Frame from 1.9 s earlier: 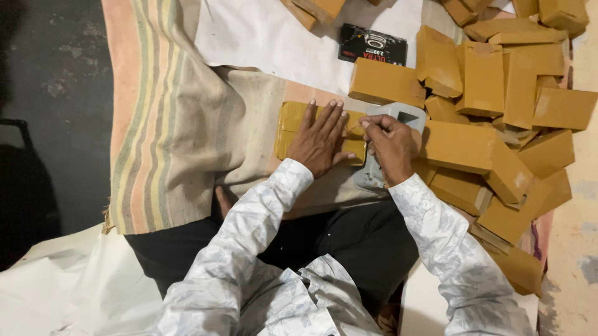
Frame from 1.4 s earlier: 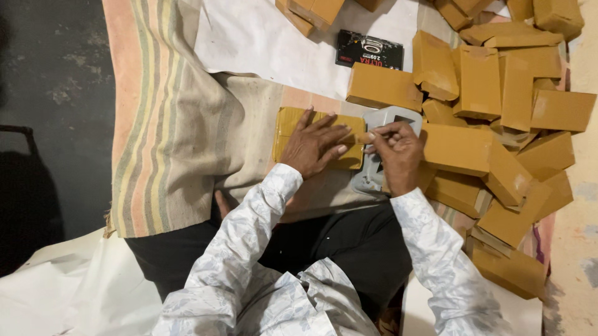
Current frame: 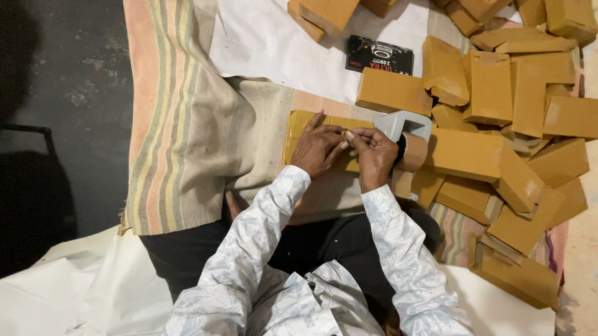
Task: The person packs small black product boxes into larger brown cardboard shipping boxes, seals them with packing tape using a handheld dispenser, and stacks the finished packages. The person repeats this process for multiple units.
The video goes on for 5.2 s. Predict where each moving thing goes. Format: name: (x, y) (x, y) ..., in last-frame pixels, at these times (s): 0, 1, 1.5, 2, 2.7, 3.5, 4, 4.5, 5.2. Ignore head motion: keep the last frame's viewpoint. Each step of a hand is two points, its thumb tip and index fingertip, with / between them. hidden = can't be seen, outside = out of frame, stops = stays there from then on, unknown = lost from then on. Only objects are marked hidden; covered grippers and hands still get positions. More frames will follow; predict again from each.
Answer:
left hand: (345, 145)/(344, 144) (341, 138)/(340, 140) (332, 136)/(338, 139) (339, 141)/(338, 142) (337, 132)/(329, 146) (341, 141)/(330, 147) (342, 144)/(332, 147) (343, 143)/(331, 148) (333, 149)/(328, 145)
right hand: (351, 135)/(354, 132) (347, 138)/(341, 137) (340, 146)/(339, 139) (347, 128)/(345, 127) (340, 145)/(344, 154) (341, 148)/(342, 150) (348, 150)/(344, 145) (344, 153)/(348, 160) (336, 133)/(335, 130)

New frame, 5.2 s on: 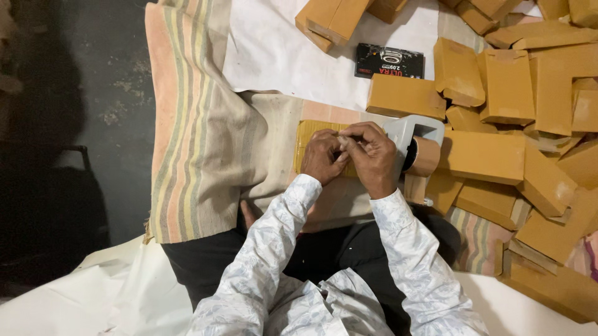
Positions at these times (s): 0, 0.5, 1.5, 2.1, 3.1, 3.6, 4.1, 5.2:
small scrap of brown tape: (342, 139) (329, 156) (341, 114) (337, 98) (348, 106) (353, 110) stops
left hand: (345, 154)/(339, 151) (344, 158)/(343, 147) (342, 144)/(339, 143) (346, 141)/(341, 143) (360, 170)/(359, 131) (357, 190)/(387, 142) (372, 191)/(414, 145) (374, 191)/(415, 146)
right hand: (345, 139)/(344, 135) (323, 158)/(316, 153) (340, 113)/(340, 107) (335, 98)/(337, 96) (369, 162)/(369, 157) (429, 190)/(422, 202) (422, 184)/(419, 187) (414, 221)/(408, 230)

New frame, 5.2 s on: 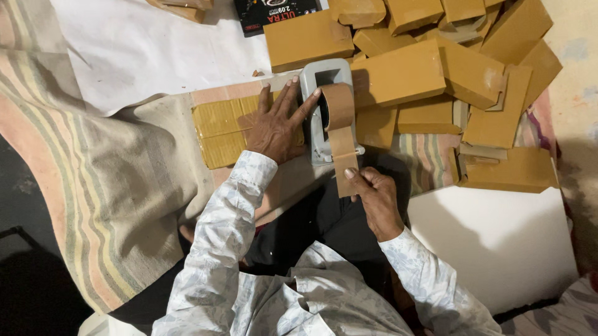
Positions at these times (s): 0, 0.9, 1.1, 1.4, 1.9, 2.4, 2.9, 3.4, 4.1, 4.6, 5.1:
tape-wrapped yellow-brown package: (248, 127) (240, 126) (231, 129) (236, 128) (236, 125) (235, 122) (240, 131) (244, 131) (247, 121) (244, 127) (250, 130)
strip of brown tape: (347, 175) (287, 168) (260, 130) (246, 119) (250, 110) (249, 111) hidden hidden hidden hidden hidden
left hand: (303, 153)/(318, 90) (263, 163)/(198, 101) (260, 162)/(188, 105) (259, 164)/(188, 106) (259, 163)/(208, 102) (256, 159)/(227, 108) (252, 158)/(204, 109) (251, 154)/(193, 108) (268, 151)/(241, 86) (226, 159)/(189, 102) (248, 167)/(220, 105)
right hand: (348, 172)/(347, 183) (286, 170)/(298, 165) (253, 139)/(265, 128) (241, 125)/(251, 110) (245, 123)/(245, 90) (247, 125)/(265, 79) (201, 107)/(207, 83) (200, 108)/(208, 87) (254, 119)/(253, 80) (203, 142)/(198, 98) (241, 148)/(267, 96)

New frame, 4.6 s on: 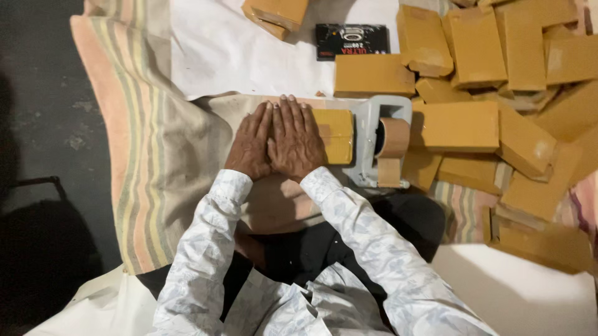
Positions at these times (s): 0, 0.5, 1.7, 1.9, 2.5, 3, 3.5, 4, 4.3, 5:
tape-wrapped yellow-brown package: (306, 136) (311, 140) (298, 142) (296, 135) (299, 139) (292, 143) (296, 139) (302, 146) (300, 144) (315, 186)
left hand: (281, 160)/(268, 104) (298, 172)/(293, 112) (289, 130)/(281, 104) (274, 127)/(271, 106) (275, 114)/(262, 113) (287, 125)/(270, 119) (283, 181)/(266, 108) (291, 153)/(275, 114) (293, 126)/(260, 128) (279, 134)/(280, 121)
right hand: (268, 140)/(277, 102) (299, 153)/(335, 115) (298, 127)/(308, 102) (278, 124)/(291, 110) (319, 130)/(334, 112) (285, 181)/(296, 128) (289, 170)/(279, 111) (307, 176)/(308, 115) (314, 126)/(321, 118) (352, 206)/(350, 179)

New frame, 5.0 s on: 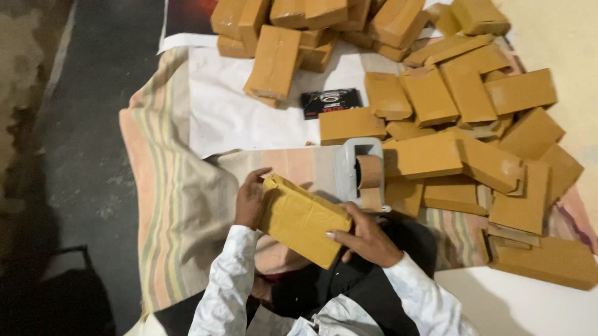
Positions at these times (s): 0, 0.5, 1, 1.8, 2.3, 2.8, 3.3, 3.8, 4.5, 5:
tape-wrapped yellow-brown package: (301, 220) (383, 63) hidden hidden hidden hidden hidden hidden hidden hidden
flat brown cardboard box: (351, 125) (351, 125) (351, 125) (351, 125) (351, 125) (351, 125) (342, 123) (335, 81) (506, 141) (532, 140)
left hand: (265, 180)/(267, 169) (300, 182)/(279, 159) (303, 189)/(283, 163) (297, 190)/(282, 169) (293, 192)/(280, 174) (293, 190)/(278, 172) (291, 190)/(275, 171) (291, 191)/(276, 172) stops
right hand: (333, 233)/(330, 211) (402, 79)/(392, 80) (408, 97)/(392, 110) (352, 248)/(357, 258) (310, 259)/(316, 268) (298, 266)/(312, 271) (336, 121)/(333, 102) (345, 111)/(339, 70) (493, 169)/(533, 137) (562, 162)/outside

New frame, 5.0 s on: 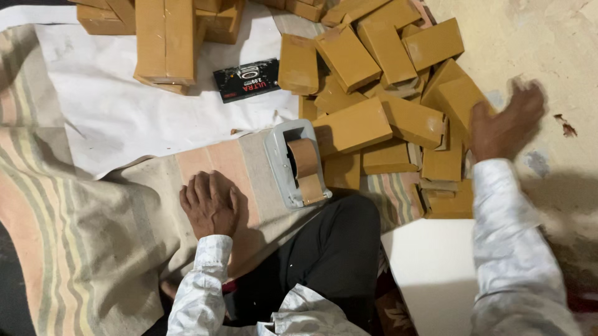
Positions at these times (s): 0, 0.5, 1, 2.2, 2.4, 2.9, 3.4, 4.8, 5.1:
flat brown cardboard box: (464, 101) (479, 107) (479, 107) (479, 107) (479, 107) (479, 107) (479, 107) (479, 107) hidden
flat brown cardboard box: (413, 121) (413, 121) (421, 101) (436, 74) (436, 74) (436, 74) (436, 74) (326, 51) (455, 37)
flat brown cardboard box: (390, 157) (389, 159) (392, 156) (448, 120) stops
flat brown cardboard box: (342, 171) (342, 171) (342, 171) (346, 172) (349, 175) (415, 147) (439, 131) (420, 124) (420, 124)
flat brown cardboard box: (352, 127) (352, 127) (352, 127) (352, 127) (352, 127) (352, 127) (361, 145) (433, 90) (433, 90)
right hand: (484, 111)/(522, 86) (394, 163)/(394, 147) (407, 150)/(412, 139) (351, 175)/(352, 171) (357, 161)/(353, 161) (427, 151)/(425, 149) (379, 144)/(398, 111) (384, 67)/(385, 58) (493, 65)/(502, 59)

